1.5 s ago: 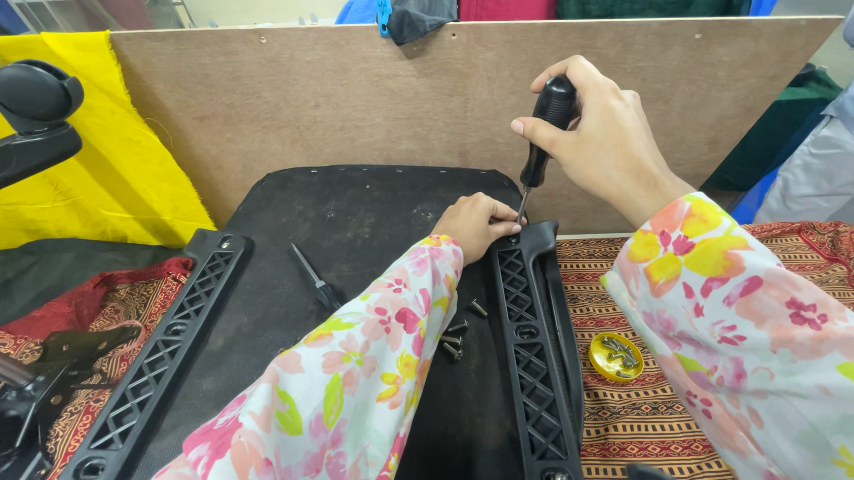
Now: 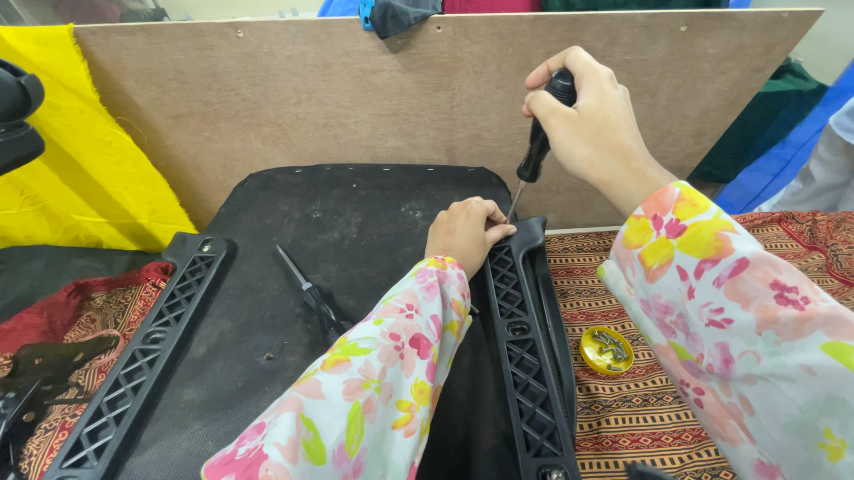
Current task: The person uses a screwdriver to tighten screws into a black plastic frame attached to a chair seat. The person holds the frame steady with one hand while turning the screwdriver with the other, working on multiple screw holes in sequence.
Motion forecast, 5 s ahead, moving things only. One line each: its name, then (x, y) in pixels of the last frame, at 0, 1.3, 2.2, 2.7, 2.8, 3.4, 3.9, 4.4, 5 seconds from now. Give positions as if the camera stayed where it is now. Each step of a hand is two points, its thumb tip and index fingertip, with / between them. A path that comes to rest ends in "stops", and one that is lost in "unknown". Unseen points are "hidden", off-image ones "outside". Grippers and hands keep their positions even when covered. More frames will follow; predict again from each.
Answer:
left hand: (513, 230)/(499, 227) (512, 220)/(504, 218) (516, 224)/(498, 222) (518, 219)/(514, 217) (520, 218)/(513, 215) (521, 223)/(505, 218) (518, 225)/(508, 218) (516, 224)/(509, 210) (517, 229)/(504, 224)
right hand: (533, 93)/(537, 83) (536, 114)/(548, 66) (543, 97)/(560, 56) (535, 88)/(546, 57) (534, 88)/(540, 50) (539, 79)/(541, 49) (527, 83)/(538, 56) (525, 95)/(543, 63) (531, 84)/(546, 62)

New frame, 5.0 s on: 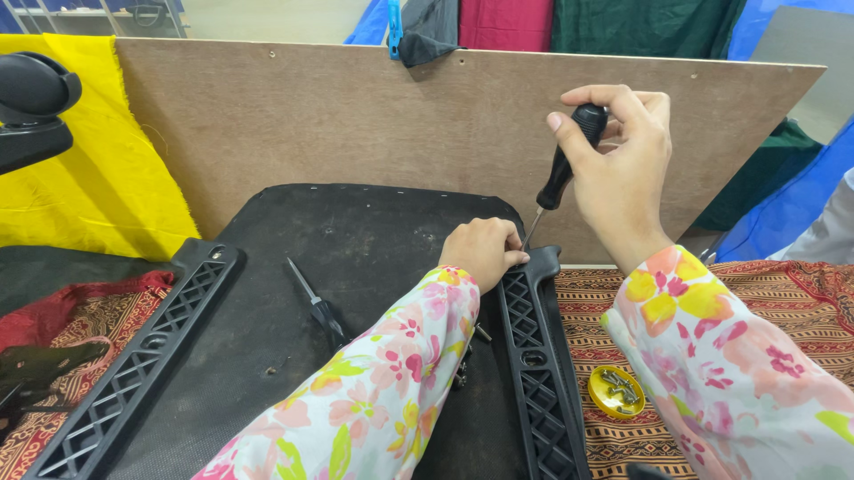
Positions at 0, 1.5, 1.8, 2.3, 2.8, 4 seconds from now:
right hand: (554, 119)/(571, 99) (579, 121)/(576, 93) (570, 118)/(576, 82) (564, 124)/(574, 90) (561, 126)/(574, 105) (562, 128)/(576, 107)

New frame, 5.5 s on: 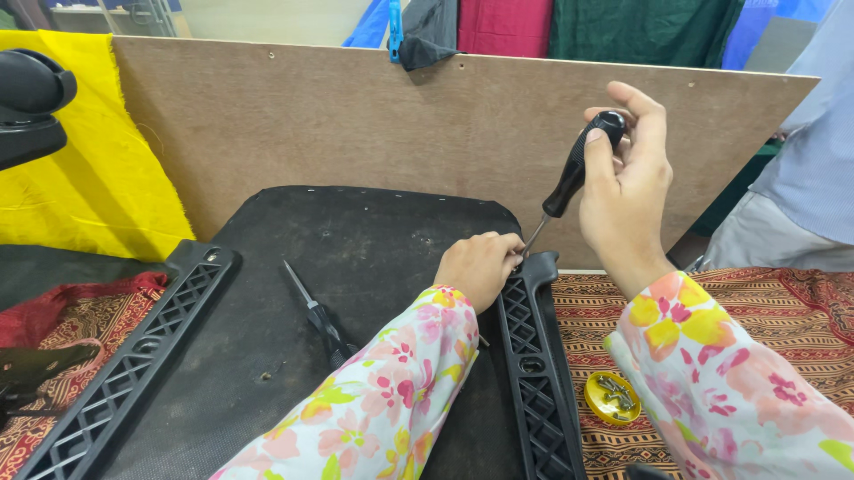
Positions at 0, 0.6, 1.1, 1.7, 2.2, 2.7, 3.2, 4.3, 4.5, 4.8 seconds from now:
black-handled screwdriver: (572, 177) (575, 180) (569, 177) (563, 177) (564, 176) (554, 174) (558, 174) (559, 180) stops
right hand: (596, 136)/(611, 99) (605, 134)/(605, 103) (579, 133)/(584, 106) (568, 124)/(579, 95) (574, 136)/(585, 108) (574, 126)/(575, 93) (568, 127)/(578, 99) (560, 121)/(572, 102) (586, 134)/(590, 105) (572, 130)/(584, 115)

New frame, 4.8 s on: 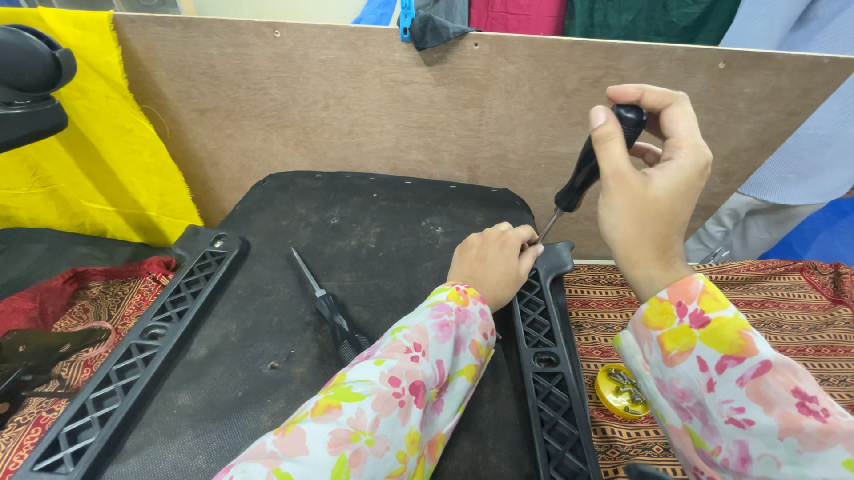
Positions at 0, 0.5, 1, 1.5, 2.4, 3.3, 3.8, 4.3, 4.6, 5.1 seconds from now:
right hand: (601, 115)/(615, 99) (632, 112)/(624, 89) (636, 109)/(647, 87) (604, 109)/(611, 84) (602, 125)/(622, 101) (617, 135)/(629, 104) (594, 129)/(612, 109) (583, 129)/(610, 111) (623, 134)/(635, 104) (593, 104)/(608, 96)

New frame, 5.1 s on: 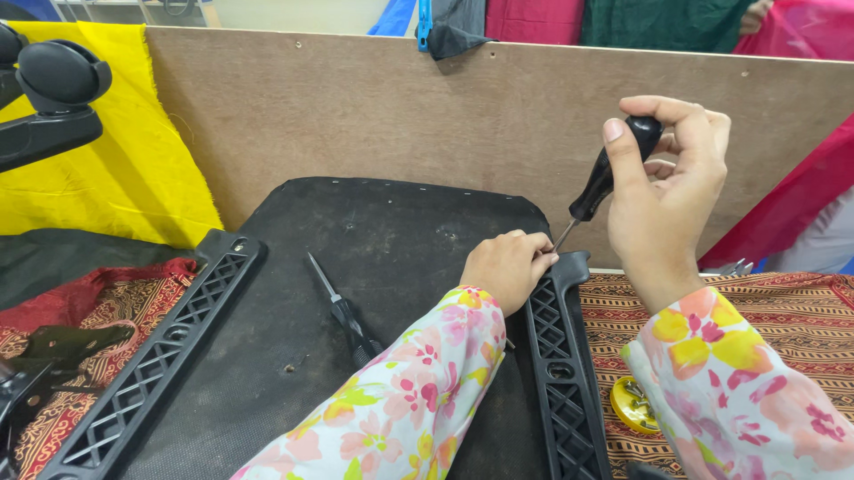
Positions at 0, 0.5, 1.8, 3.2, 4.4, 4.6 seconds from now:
right hand: (609, 116)/(624, 108) (632, 121)/(643, 97) (645, 121)/(651, 98) (622, 129)/(639, 91) (601, 113)/(621, 100) (626, 115)/(640, 81)

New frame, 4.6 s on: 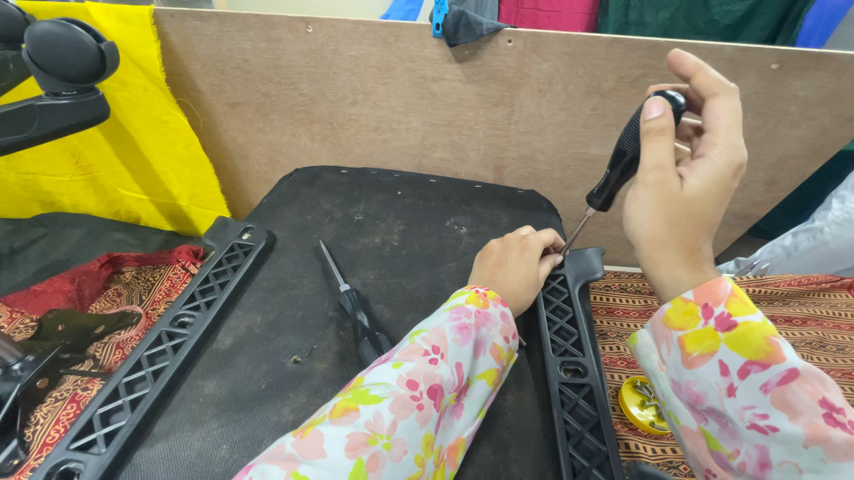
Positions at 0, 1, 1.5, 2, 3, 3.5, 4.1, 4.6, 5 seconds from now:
left hand: (561, 257)/(558, 252) (585, 282)/(549, 246) stops
right hand: (656, 103)/(672, 67) (604, 107)/(637, 81) (605, 113)/(633, 93) (619, 111)/(646, 103) (647, 106)/(662, 78) (641, 125)/(683, 82) (613, 111)/(660, 99) (630, 111)/(658, 95) (618, 118)/(650, 107)

